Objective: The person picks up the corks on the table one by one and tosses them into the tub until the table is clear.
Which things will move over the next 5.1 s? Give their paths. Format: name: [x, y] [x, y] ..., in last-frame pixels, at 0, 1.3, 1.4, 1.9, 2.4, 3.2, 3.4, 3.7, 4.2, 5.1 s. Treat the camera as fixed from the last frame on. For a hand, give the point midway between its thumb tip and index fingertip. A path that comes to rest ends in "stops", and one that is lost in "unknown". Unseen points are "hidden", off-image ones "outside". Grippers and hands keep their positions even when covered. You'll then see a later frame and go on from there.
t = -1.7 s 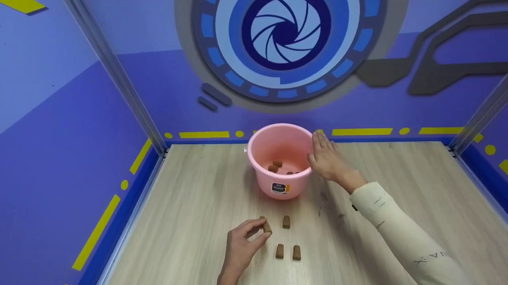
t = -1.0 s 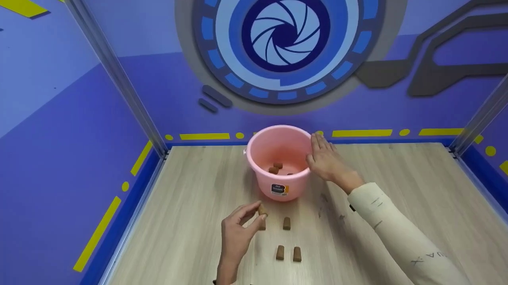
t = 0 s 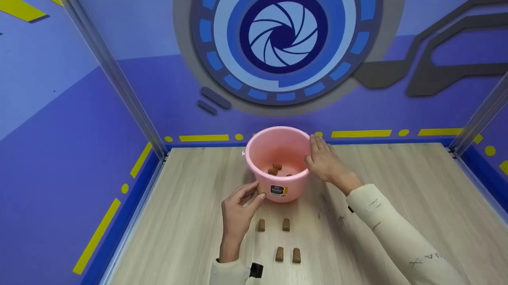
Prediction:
small brown cork: [260, 189] [266, 168] [266, 167] [269, 162] [269, 160] [286, 169] stops
left hand: [264, 191] [268, 171] [268, 170] [271, 164] [272, 163] [273, 163] [273, 164] [267, 167] [261, 179] [261, 201]

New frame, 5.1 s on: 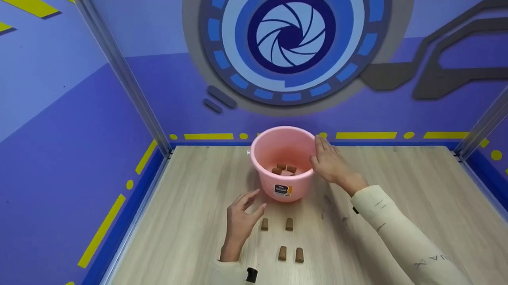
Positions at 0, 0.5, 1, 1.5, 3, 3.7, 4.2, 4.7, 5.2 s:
small brown cork: [264, 224] [264, 224] [264, 224] [264, 224] [265, 224] [266, 223] [268, 222] [269, 219] [270, 215]
left hand: [265, 200] [267, 210] [269, 217] [272, 222] [272, 224] [272, 223] [274, 222] [275, 219] [275, 216]

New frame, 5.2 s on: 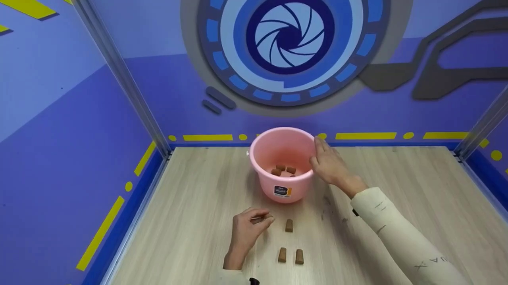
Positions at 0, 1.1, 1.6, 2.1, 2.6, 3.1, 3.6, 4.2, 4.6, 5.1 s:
small brown cork: [269, 216] [265, 201] [267, 189] [268, 183] [269, 176] [270, 169] [272, 165] [273, 162] hidden hidden
left hand: [274, 218] [270, 202] [271, 191] [272, 186] [274, 178] [274, 171] [277, 167] stops

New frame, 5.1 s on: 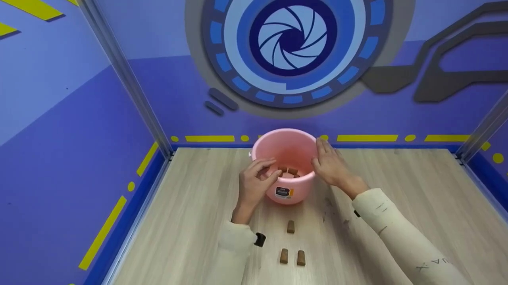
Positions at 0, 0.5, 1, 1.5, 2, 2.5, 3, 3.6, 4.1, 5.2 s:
left hand: [281, 169] [280, 175] [279, 186] [277, 198] [275, 209] [279, 223] [283, 233] [287, 242] [289, 247] [293, 257]

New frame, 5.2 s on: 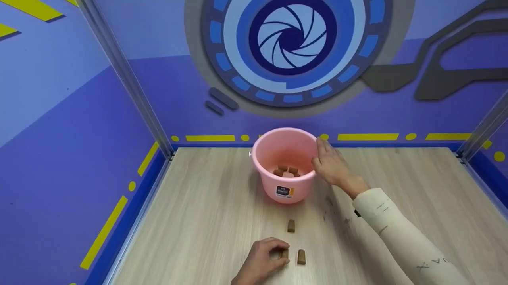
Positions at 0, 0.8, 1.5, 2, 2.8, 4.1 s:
small brown cork: [284, 254] [286, 255] [288, 254] [288, 251] [286, 245] [280, 226]
left hand: [293, 256] [294, 258] [295, 257] [294, 253] [290, 246] [285, 228]

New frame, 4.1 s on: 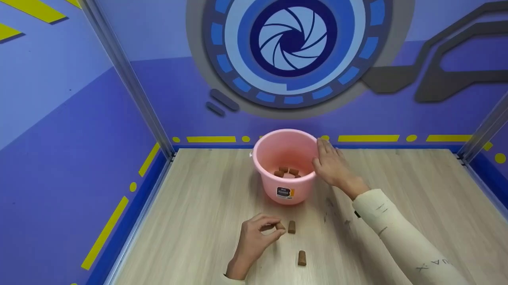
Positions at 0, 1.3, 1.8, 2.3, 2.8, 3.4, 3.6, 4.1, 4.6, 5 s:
small brown cork: [280, 227] [277, 206] [277, 198] [275, 190] [274, 181] [275, 172] stops
left hand: [286, 229] [282, 207] [281, 200] [279, 192] [279, 182] [279, 174] [280, 173] stops

